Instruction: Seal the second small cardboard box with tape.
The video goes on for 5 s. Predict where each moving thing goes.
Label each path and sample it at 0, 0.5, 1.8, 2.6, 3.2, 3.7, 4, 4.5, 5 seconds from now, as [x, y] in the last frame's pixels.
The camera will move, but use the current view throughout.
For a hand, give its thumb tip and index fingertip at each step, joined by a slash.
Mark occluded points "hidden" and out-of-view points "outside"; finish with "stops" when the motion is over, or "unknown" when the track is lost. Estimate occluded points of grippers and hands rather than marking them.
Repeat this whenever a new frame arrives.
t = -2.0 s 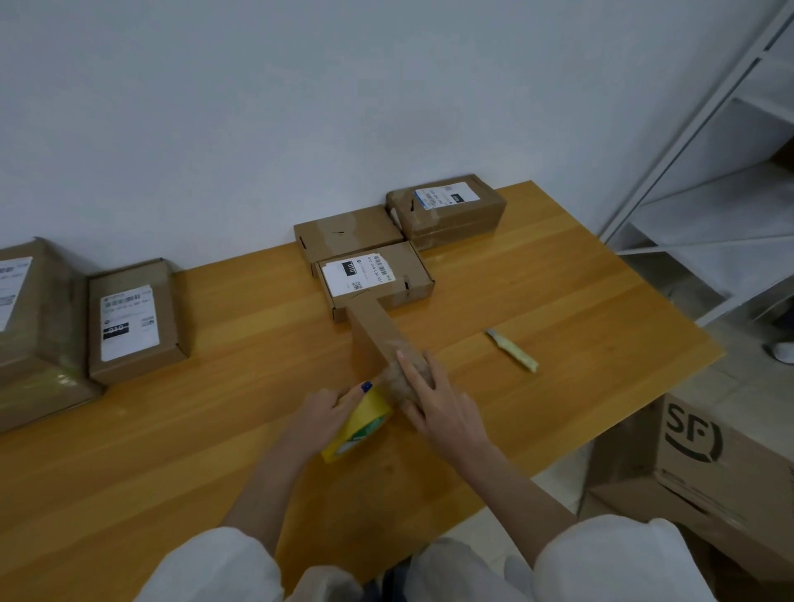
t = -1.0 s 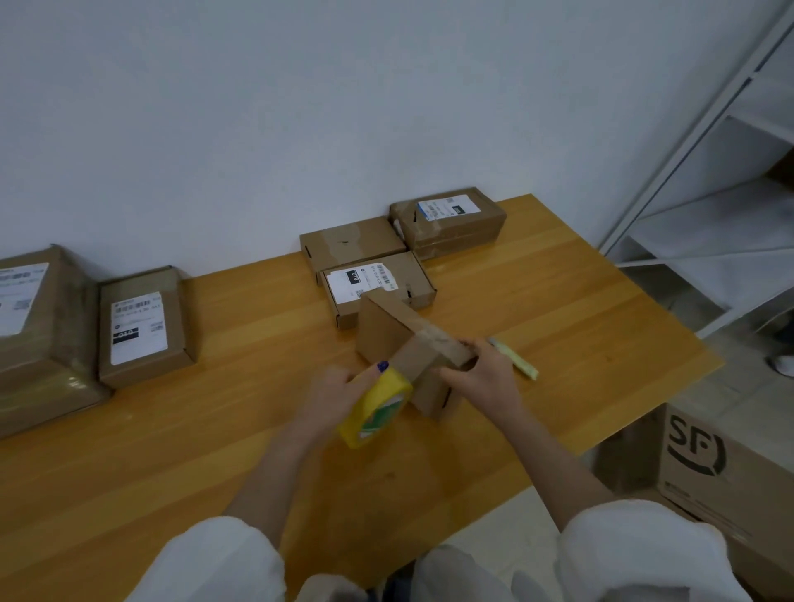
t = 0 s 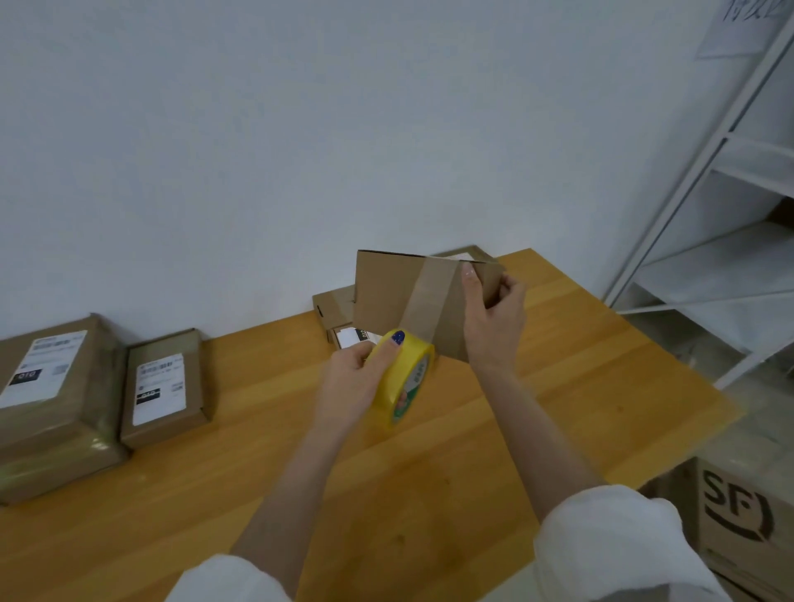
small flat cardboard box with torn label: [424, 304] [430, 300] [415, 293] [419, 315] [458, 438] [456, 439] [458, 438] [469, 431] [478, 433]
yellow roll of packing tape: [399, 376] [405, 381] [399, 426] [391, 439] [384, 491] [386, 487] [389, 486] [388, 491] [370, 517]
left hand: [396, 332]/[381, 374] [393, 346]/[407, 366] [395, 370]/[385, 412] [395, 391]/[377, 428] [396, 454]/[385, 460] [392, 457]/[381, 460] [393, 457]/[381, 458] [391, 470]/[373, 492] [397, 473]/[364, 507]
right hand: [469, 269]/[490, 274] [470, 266]/[492, 273] [473, 261]/[487, 275] [486, 298]/[485, 319] [514, 463]/[542, 477] [442, 422]/[477, 401] [423, 422]/[463, 397] [428, 426]/[471, 385] [435, 434]/[470, 387]

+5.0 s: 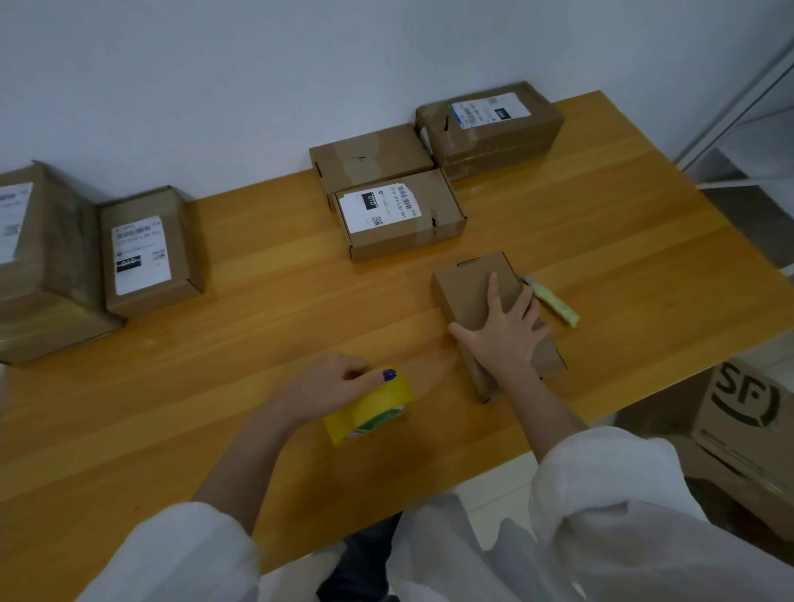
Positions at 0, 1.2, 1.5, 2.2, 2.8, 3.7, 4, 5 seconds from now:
small flat cardboard box with torn label: [498, 324] [488, 324] [491, 327] [505, 330] [499, 328] [487, 308] stops
yellow roll of packing tape: [368, 408] [298, 419] [313, 412] [335, 403] [334, 400] [337, 420] [315, 390] [212, 410]
left hand: [401, 367]/[363, 396] [324, 369]/[306, 390] [335, 364]/[300, 393] [362, 357]/[328, 389] [356, 351]/[318, 379] [354, 365]/[340, 406] [341, 355]/[324, 344] [225, 357]/[202, 399]
right hand: [449, 321]/[496, 272] [455, 305]/[491, 270] [473, 301]/[489, 280] [504, 304]/[490, 310] [484, 294]/[506, 259] [472, 277]/[480, 236] stops

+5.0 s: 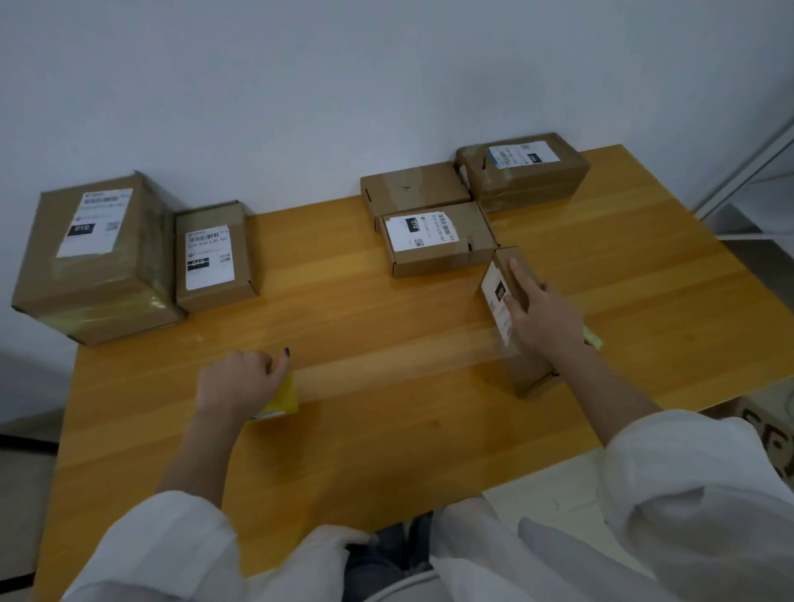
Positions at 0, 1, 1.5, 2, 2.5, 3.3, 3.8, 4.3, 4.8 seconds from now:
small flat cardboard box with torn label: [519, 320] [504, 294] [502, 295] [506, 311] [478, 371] [494, 364] [490, 360] [486, 352] [472, 353]
yellow roll of packing tape: [269, 393] [276, 372] [275, 380] [283, 383] [295, 392] [295, 390] [297, 390] [305, 390] [308, 389]
left hand: [286, 346]/[261, 383] [294, 324]/[269, 349] [293, 331]/[273, 352] [301, 336]/[279, 355] [318, 345]/[291, 368] [305, 340]/[285, 372] [310, 338]/[288, 369] [320, 338]/[297, 371] [324, 338]/[301, 369]
right hand: [506, 292]/[515, 257] [520, 257]/[523, 229] [522, 256]/[525, 224] [527, 276]/[523, 251] [505, 334]/[509, 311] [517, 320]/[520, 305] [440, 340]/[506, 303] [457, 320]/[497, 305] [467, 329]/[457, 323]

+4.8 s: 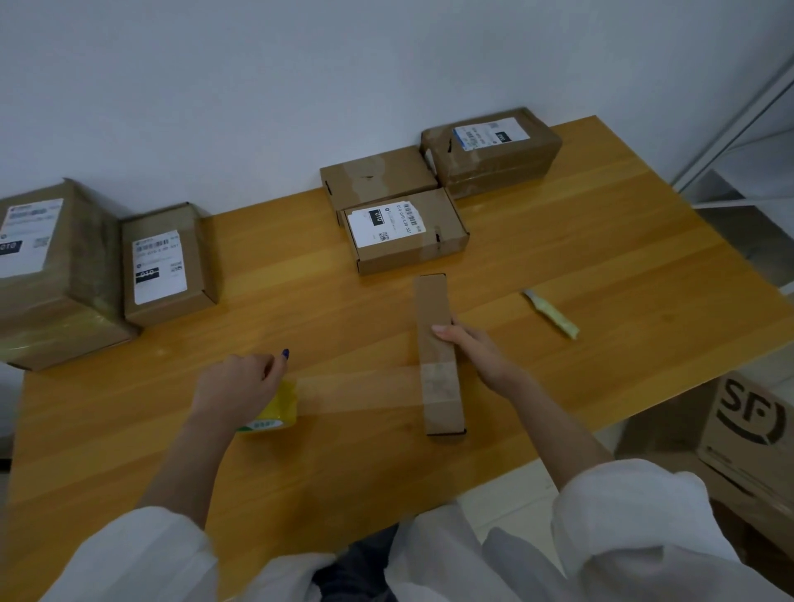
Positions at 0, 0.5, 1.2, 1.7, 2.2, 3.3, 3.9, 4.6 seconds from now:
small flat cardboard box with torn label: [439, 355] [433, 362] [433, 361] [435, 361] [422, 365] [426, 362] stops
yellow roll of packing tape: [267, 406] [264, 407] [265, 407] [302, 405] [295, 403] [312, 381] [312, 382] [321, 389]
left hand: [280, 350]/[258, 384] [273, 351]/[255, 385] [281, 349]/[262, 383] [314, 349]/[297, 382] [305, 350]/[275, 385] [323, 333]/[302, 366] [319, 332]/[300, 361] [330, 337]/[307, 372]
right hand: [430, 332]/[424, 323] [427, 330]/[469, 295] [409, 333]/[449, 285] [440, 306]/[473, 296] [444, 304]/[462, 303] [425, 313]/[444, 310] [424, 329]/[455, 310] [405, 333]/[428, 305]

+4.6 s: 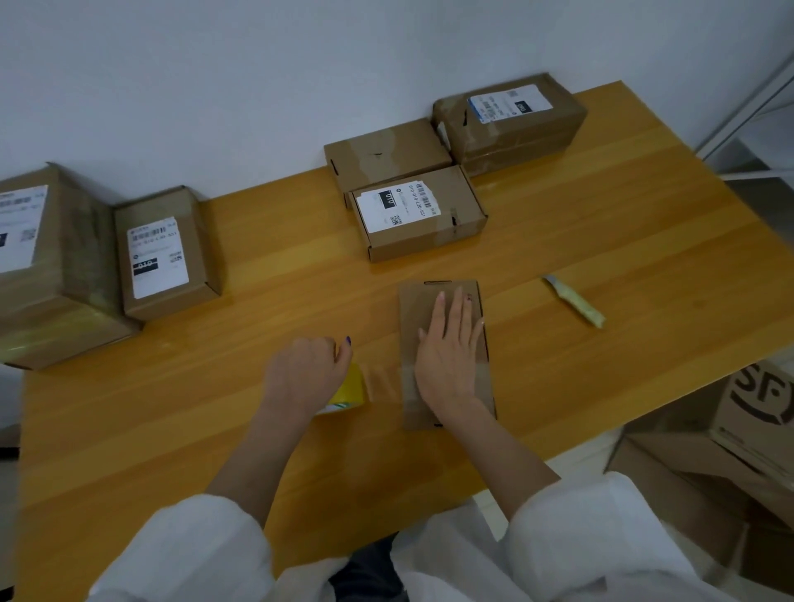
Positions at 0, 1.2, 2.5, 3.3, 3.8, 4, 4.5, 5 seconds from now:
small flat cardboard box with torn label: [445, 354] [453, 351] [497, 342] [504, 344] [503, 343] [474, 335] [450, 332] [445, 337]
yellow roll of packing tape: [337, 389] [354, 388] [462, 386] [460, 389] [463, 392] [442, 387] [450, 359] [386, 393]
left hand: [345, 334]/[322, 371] [369, 338]/[346, 371] [479, 338]/[448, 372] [473, 341]/[464, 348] [476, 342]/[454, 368] [457, 336]/[443, 370] [456, 327]/[454, 340] [419, 351]/[373, 372]
right hand: [424, 327]/[447, 296] [426, 327]/[455, 279] [482, 311]/[533, 285] [509, 352]/[494, 326] [488, 314]/[495, 326] [461, 304]/[473, 299] [464, 291]/[475, 329] [457, 298]/[475, 333]

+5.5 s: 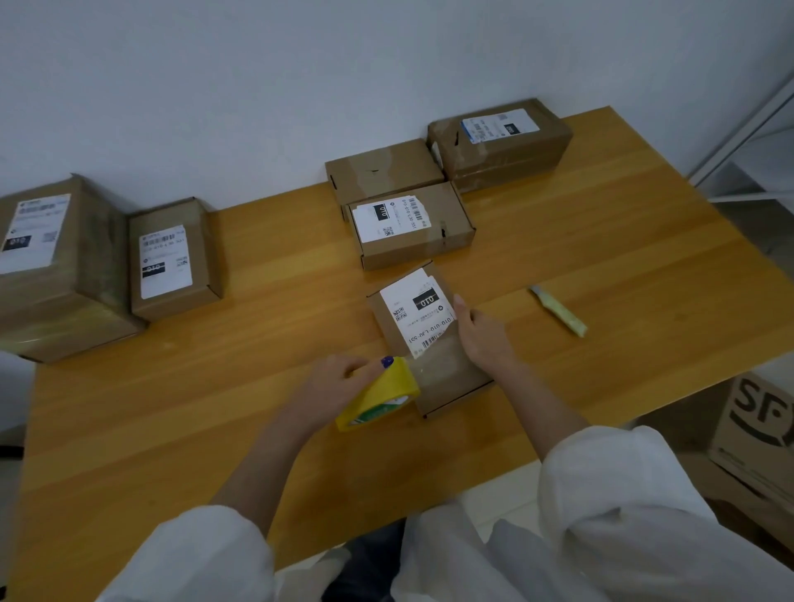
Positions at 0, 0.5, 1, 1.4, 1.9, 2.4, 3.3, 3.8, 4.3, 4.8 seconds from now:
yellow roll of packing tape: [378, 395] [373, 392] [353, 397] [347, 398] [355, 397] [342, 400] [342, 399] [341, 400] [353, 400] [360, 399]
left hand: [392, 357]/[375, 384] [386, 356]/[367, 361] [376, 360]/[349, 366] [375, 360]/[370, 368] [376, 353]/[372, 362] [360, 349]/[356, 372] [360, 348]/[352, 372] [374, 360]/[370, 362] [392, 372]/[390, 367] [398, 370]/[392, 371]
right hand: [456, 296]/[455, 332] [459, 307]/[453, 332] [462, 300]/[454, 335] [455, 308]/[453, 325] [462, 331]/[467, 322] [411, 383]/[439, 350] [388, 424]/[401, 350] [390, 416]/[388, 353] [412, 415]/[411, 347] [425, 393]/[439, 332]

